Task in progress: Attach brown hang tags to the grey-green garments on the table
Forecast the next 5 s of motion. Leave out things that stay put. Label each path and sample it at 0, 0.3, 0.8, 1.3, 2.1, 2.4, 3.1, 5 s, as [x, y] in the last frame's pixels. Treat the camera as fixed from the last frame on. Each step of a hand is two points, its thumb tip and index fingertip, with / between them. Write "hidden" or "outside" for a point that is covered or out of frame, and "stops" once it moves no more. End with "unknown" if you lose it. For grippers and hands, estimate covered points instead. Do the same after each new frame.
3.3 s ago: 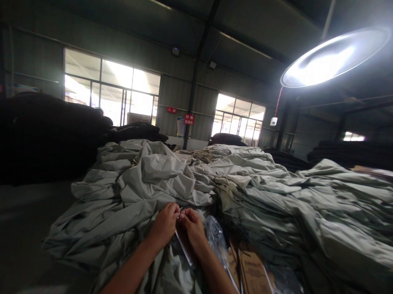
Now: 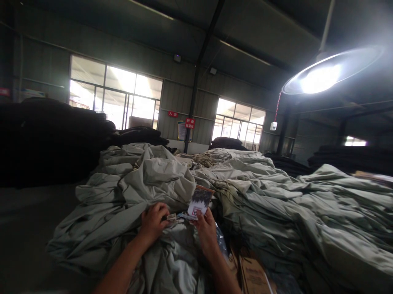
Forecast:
brown hang tag with printed card: [200, 203] [185, 213] [188, 211] [189, 209] [177, 218] [193, 207] [198, 203] hidden
left hand: [165, 220]/[168, 217] [155, 219]/[164, 221] [159, 215]/[165, 222] unknown
right hand: [198, 211]/[198, 207] [186, 221]/[186, 219] [188, 218]/[183, 223] [187, 215]/[184, 213] [179, 222]/[177, 226] [193, 212]/[191, 212] [192, 211]/[191, 209] unknown

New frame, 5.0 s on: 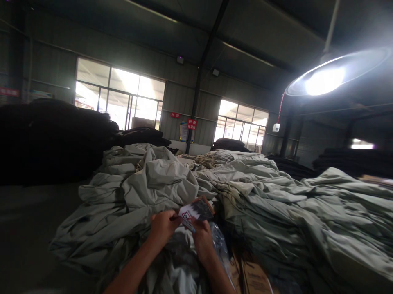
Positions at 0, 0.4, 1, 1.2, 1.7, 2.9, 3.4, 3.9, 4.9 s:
brown hang tag with printed card: hidden [198, 221] [196, 206] [190, 210] [176, 214] hidden hidden hidden hidden
grey-green garment: [176, 261] [175, 263] [172, 260] [172, 262] [168, 259] outside [178, 202] [167, 192] [166, 195]
left hand: [182, 217]/[181, 222] [176, 224]/[179, 226] [163, 221]/[170, 216] [167, 219]/[168, 207] [161, 214]/[161, 201] outside/[160, 282] unknown

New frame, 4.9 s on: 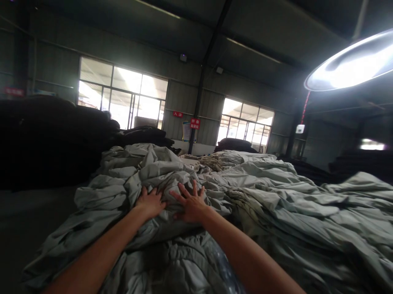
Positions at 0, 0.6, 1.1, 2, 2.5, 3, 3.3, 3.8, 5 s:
grey-green garment: [169, 268] [169, 268] outside outside outside outside stops
left hand: [167, 203]/[165, 193] [168, 218]/[171, 200] [149, 269]/[161, 255] [146, 239]/[153, 240] [142, 268]/[153, 267] [205, 282]/[218, 277] outside outside outside/[192, 292]
right hand: [173, 220]/[171, 191] [172, 212]/[175, 192] [172, 270]/[171, 262] outside/[158, 255] outside/[169, 282] [243, 264]/[225, 242] outside/[280, 283] outside [206, 277]/[200, 251]

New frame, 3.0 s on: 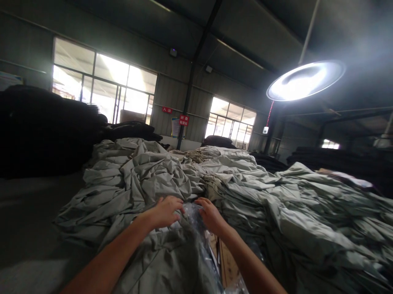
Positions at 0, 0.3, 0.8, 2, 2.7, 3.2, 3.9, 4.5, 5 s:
brown hang tag with printed card: hidden [230, 259] [231, 260] [172, 245] [155, 240] [156, 247] [156, 247] [156, 236] [159, 239]
left hand: [177, 217]/[185, 215] [214, 245]/[223, 233] [214, 249]/[222, 245] [169, 223]/[169, 222] [142, 219]/[149, 217] [147, 210]/[148, 210] [148, 212]/[151, 214] [160, 201]/[160, 202] [165, 206]/[166, 207]
right hand: [202, 211]/[194, 202] [226, 228]/[224, 222] [229, 243]/[229, 235] [179, 217]/[176, 206] [163, 208]/[159, 210] [160, 219]/[156, 220] [157, 219]/[152, 220] unknown

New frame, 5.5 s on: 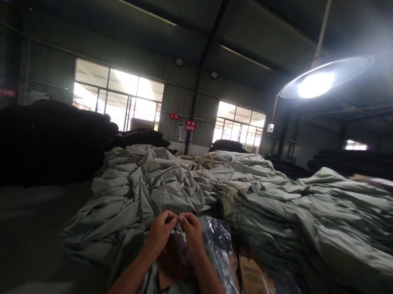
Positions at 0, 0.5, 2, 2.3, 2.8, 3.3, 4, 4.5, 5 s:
brown hang tag with printed card: [172, 261] [172, 260] [170, 264] [168, 264] [169, 263] [170, 265] [169, 265] [169, 264] [161, 268]
grey-green garment: [150, 279] [150, 279] [150, 279] [150, 279] [150, 279] [151, 282] [148, 282] [149, 280] [141, 283]
left hand: [177, 217]/[176, 221] [179, 214]/[175, 219] [163, 228]/[166, 227] [161, 226]/[161, 227] [161, 227]/[160, 228] [157, 224]/[159, 227] [158, 225]/[157, 234] [160, 224]/[161, 230] [160, 225]/[156, 237]
right hand: [179, 217]/[180, 220] [181, 216]/[183, 219] [166, 227]/[171, 227] [162, 231]/[163, 229] [164, 229]/[166, 231] [162, 229]/[163, 229] [171, 234]/[164, 231] [171, 231]/[167, 229] [165, 238]/[168, 225]

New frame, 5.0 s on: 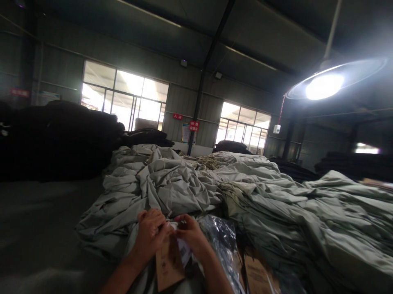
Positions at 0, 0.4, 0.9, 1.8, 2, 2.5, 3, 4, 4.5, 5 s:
brown hang tag with printed card: [170, 261] [169, 263] [184, 218] [198, 218] [200, 219] hidden hidden [183, 217] [186, 222] hidden
grey-green garment: [149, 276] [147, 277] [171, 263] [166, 266] [167, 265] [166, 265] [163, 269] [168, 272] outside [171, 198]
left hand: [168, 221]/[164, 232] [170, 223]/[164, 232] [163, 218]/[165, 220] [153, 233]/[163, 231] [153, 230]/[163, 224] [153, 230]/[163, 210] [150, 227]/[163, 213] [156, 237]/[163, 236] outside/[146, 268] [150, 175]/[155, 175]
right hand: [173, 234]/[175, 222] [172, 236]/[172, 218] [184, 214]/[184, 211] [178, 240]/[174, 230] [181, 246]/[177, 226] [178, 229]/[171, 221] [176, 235]/[168, 225] [180, 238]/[172, 231] [205, 270]/[199, 266] [194, 188]/[197, 178]

